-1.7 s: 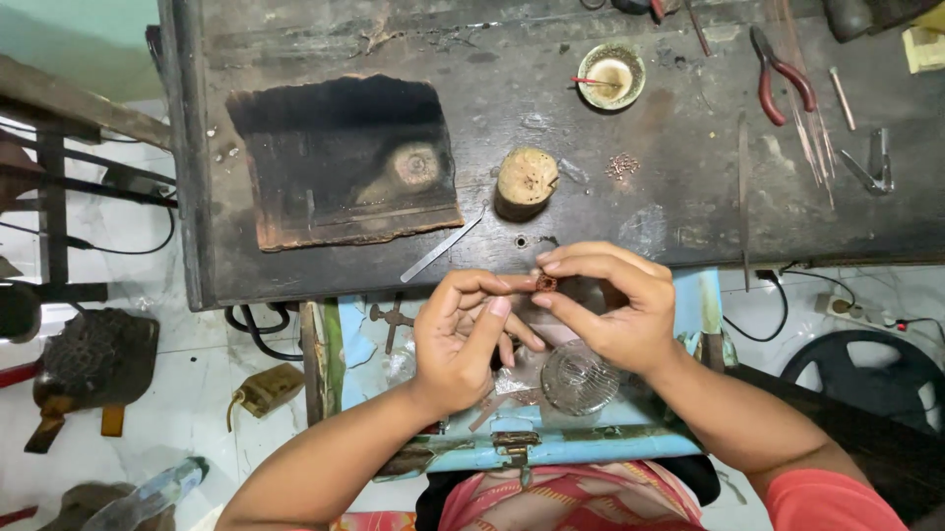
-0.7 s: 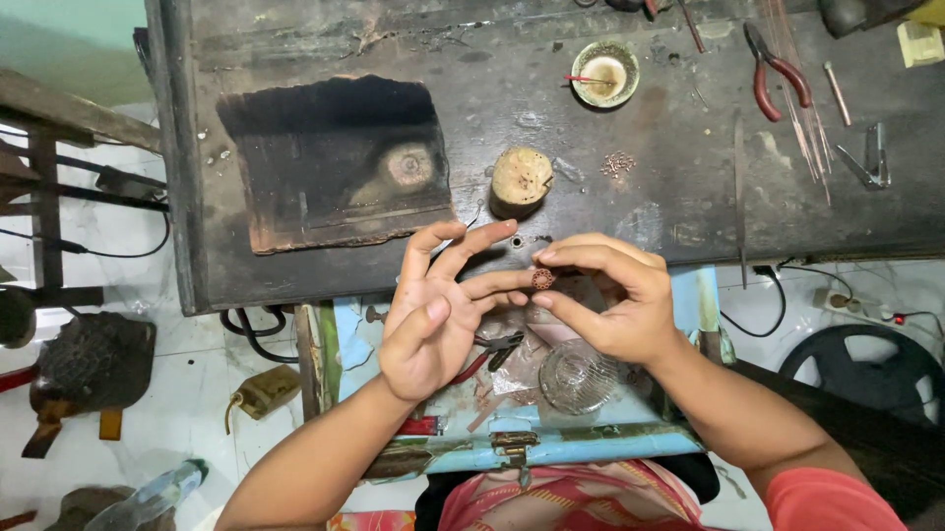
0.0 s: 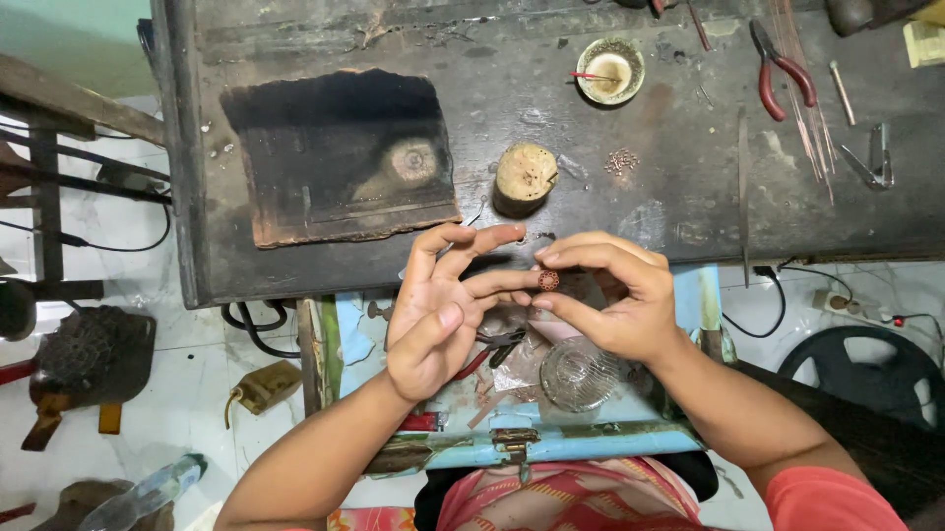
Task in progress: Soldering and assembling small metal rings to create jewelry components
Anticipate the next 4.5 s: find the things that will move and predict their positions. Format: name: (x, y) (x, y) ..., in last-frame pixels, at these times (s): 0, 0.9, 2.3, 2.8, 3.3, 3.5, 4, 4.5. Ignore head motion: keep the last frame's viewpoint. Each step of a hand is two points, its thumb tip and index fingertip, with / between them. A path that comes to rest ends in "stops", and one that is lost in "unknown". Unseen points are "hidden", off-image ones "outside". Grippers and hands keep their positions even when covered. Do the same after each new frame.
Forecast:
small beaded copper ornament: (548, 280) (549, 283) (549, 285) (546, 279) (687, 134) (675, 141) stops
left hand: (457, 315)/(466, 231) (459, 321)/(468, 238) (461, 323)/(469, 244) (462, 322)/(467, 242) (495, 278)/(475, 233) (534, 289)/(541, 290) (543, 313)/(539, 320) (543, 310)/(503, 319)
right hand: (531, 294)/(545, 266) (531, 296)/(548, 271) (534, 294)/(549, 277) (535, 290)/(544, 270) (685, 150)/(699, 117) (671, 154)/(682, 130) (675, 152)/(684, 124) (649, 172)/(659, 151)

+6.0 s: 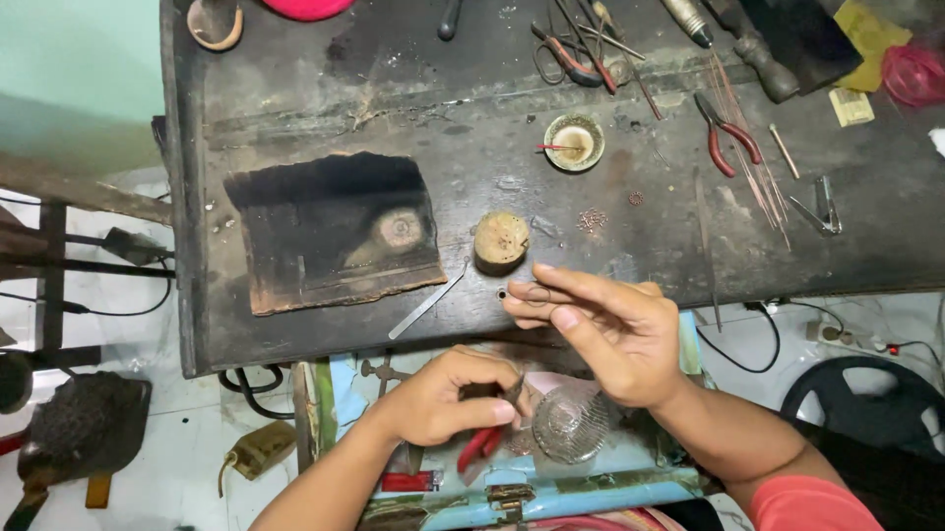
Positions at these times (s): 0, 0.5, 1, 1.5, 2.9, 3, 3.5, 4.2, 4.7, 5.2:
red-handled pliers: (490, 428) (476, 368) (471, 369) (453, 362) (442, 337) (440, 335) (438, 333) (437, 354) (432, 357) (447, 361)
thin wire ring: (537, 296) (524, 312) (515, 322) (516, 333) hidden hidden hidden (505, 325) (495, 333) (508, 331)
left hand: (517, 411)/(517, 420) (469, 370)/(496, 354) (475, 370)/(501, 349) (446, 348)/(485, 351) (434, 329)/(458, 320) (430, 325)/(455, 314) (423, 318)/(449, 307) (428, 352)/(456, 341) (427, 351)/(459, 342) (441, 358)/(471, 339)
right hand: (560, 315)/(541, 270) (535, 329)/(519, 292) (518, 344)/(513, 302) (506, 348)/(518, 324) (505, 315)/(495, 319) (508, 316)/(492, 318) (490, 319)/(485, 300) (486, 341)/(498, 314) (494, 348)/(501, 305) (494, 347)/(492, 314)

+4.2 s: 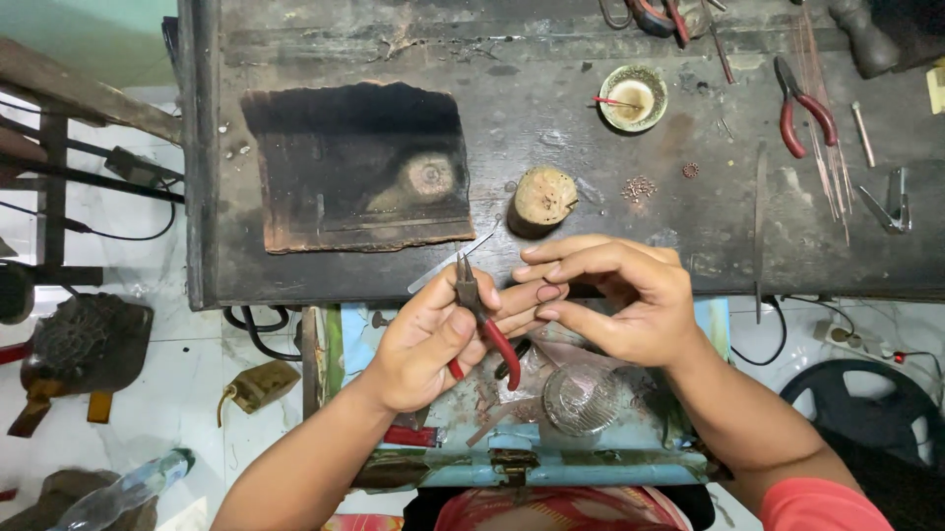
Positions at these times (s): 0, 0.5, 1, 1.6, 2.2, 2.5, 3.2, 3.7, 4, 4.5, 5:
red-handled pliers: (475, 317) (475, 320) (481, 325) (498, 341) (496, 338) (495, 341) (495, 343) (492, 335) (487, 319) (487, 320) (494, 324)
thin wire ring: (548, 294) (541, 301) (547, 300) (552, 314) (551, 310) (551, 316) (551, 319) (549, 311) (541, 298) (543, 302) (549, 310)
left hand: (461, 313)/(491, 304) (465, 312)/(498, 306) (471, 321)/(505, 304) (494, 333)/(527, 320) (499, 341)/(529, 329) (500, 346)/(530, 337) (502, 350)/(534, 338) (500, 336)/(532, 322) (495, 322)/(524, 308) (500, 325)/(526, 311) (484, 315)/(510, 307)
right hand: (527, 308)/(543, 280) (534, 316)/(548, 270) (535, 315)/(538, 279) (539, 329)/(554, 292) (542, 325)/(552, 288) (543, 332)/(558, 292) (542, 336)/(557, 300) (537, 326)/(552, 291) (537, 312)/(547, 275) (532, 315)/(543, 282) (539, 322)/(549, 299)

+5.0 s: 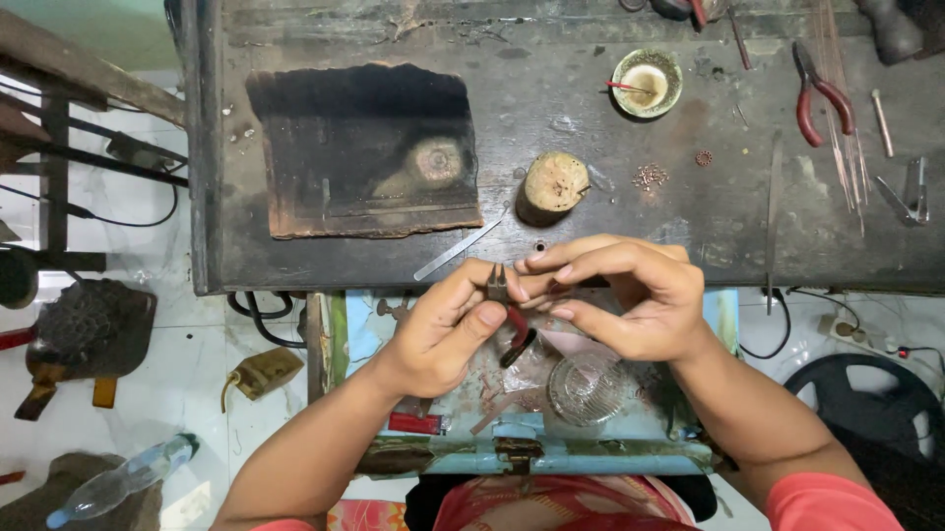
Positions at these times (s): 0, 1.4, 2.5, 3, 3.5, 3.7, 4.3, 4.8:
red-handled pliers: (502, 308) (522, 324) (531, 358) (532, 358) (534, 354) stops
thin wire ring: (558, 295) (552, 331) (559, 355) (558, 355) (559, 351) stops
left hand: (492, 300)/(518, 292) (530, 328)/(536, 342) (531, 360)/(528, 370) (531, 361)/(538, 368) (534, 354)/(536, 367) (533, 353)/(530, 368) (535, 352)/(533, 366) (534, 349)/(537, 359)
right hand: (548, 307)/(559, 284) (561, 331)/(560, 307) (561, 353)/(568, 352) (563, 355)/(570, 358) (562, 352)/(573, 356) (559, 349)/(569, 353) stops

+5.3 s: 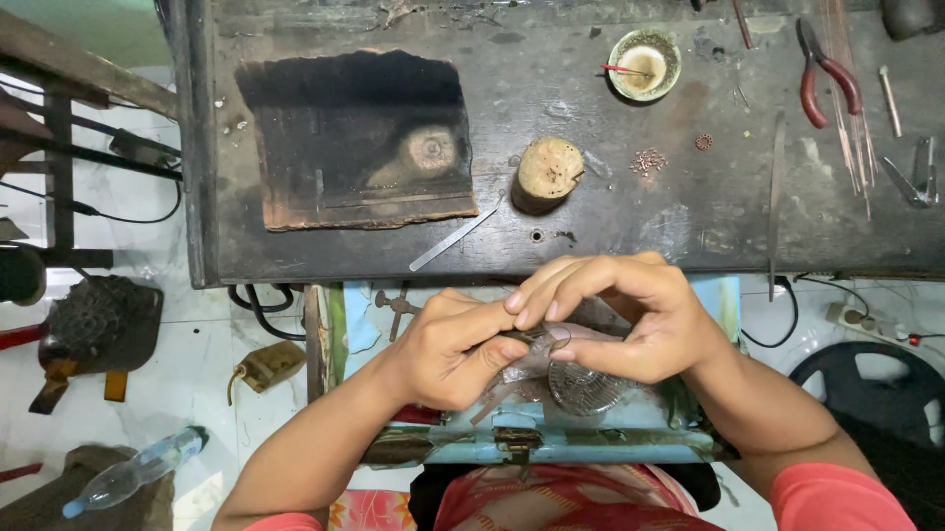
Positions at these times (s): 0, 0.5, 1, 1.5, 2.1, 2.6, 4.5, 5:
red-handled pliers: (520, 335) (513, 334) (516, 330) (511, 324) (487, 323) (482, 315) (488, 319) (488, 320)
thin wire ring: (557, 338) (549, 338) (552, 332) (549, 327) (542, 289) (537, 284) (543, 294) (542, 300)
left hand: (519, 337)/(518, 345) (511, 334)/(523, 333) (516, 331)/(528, 337) (510, 321)/(512, 335) (484, 309)/(514, 337) (471, 296)/(504, 314) (480, 297)/(509, 320) (480, 297)/(509, 320)
right hand: (548, 347)/(554, 327) (556, 347)/(547, 323) (556, 338)/(546, 318) (554, 341)/(542, 288) (531, 302)/(540, 275) (531, 301)/(529, 263) (531, 308)/(538, 276) (523, 315)/(538, 282)

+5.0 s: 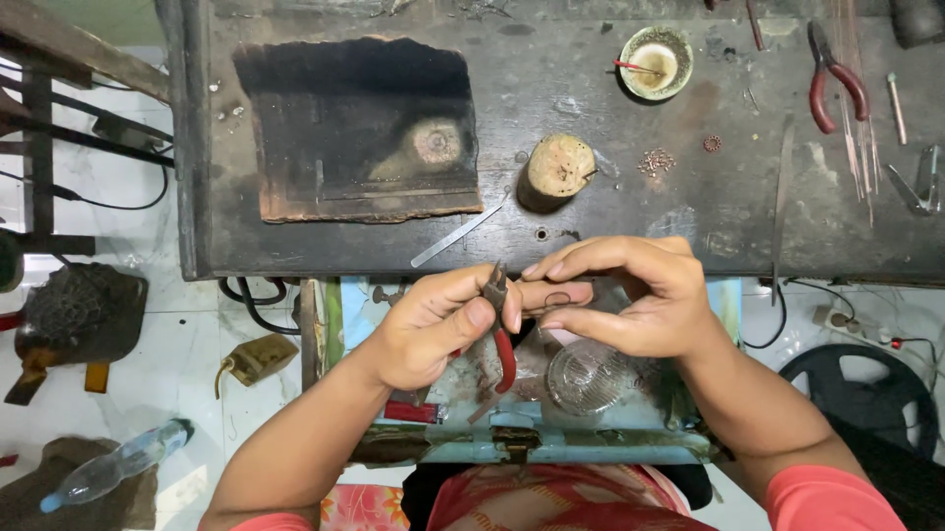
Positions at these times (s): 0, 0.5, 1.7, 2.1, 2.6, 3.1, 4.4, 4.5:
red-handled pliers: (498, 320) (496, 317) (494, 319) (496, 321) (490, 338) (496, 357) (531, 345) (522, 336)
thin wire ring: (557, 301) (558, 298) (559, 297) (561, 300) (545, 319) (542, 328) hidden hidden
left hand: (490, 296)/(518, 320) (491, 294)/(519, 319) (492, 293)/(526, 317) (493, 305)/(524, 329) (541, 331)/(538, 310) (536, 333)/(542, 338) (507, 350)/(510, 339) (488, 337)/(502, 326)
right hand: (536, 316)/(553, 282) (536, 319)/(553, 289) (550, 310)/(559, 272) (556, 313)/(556, 289) (545, 321)/(551, 323) (543, 332)/(553, 334) (682, 218)/(687, 215) (676, 223)/(680, 224)

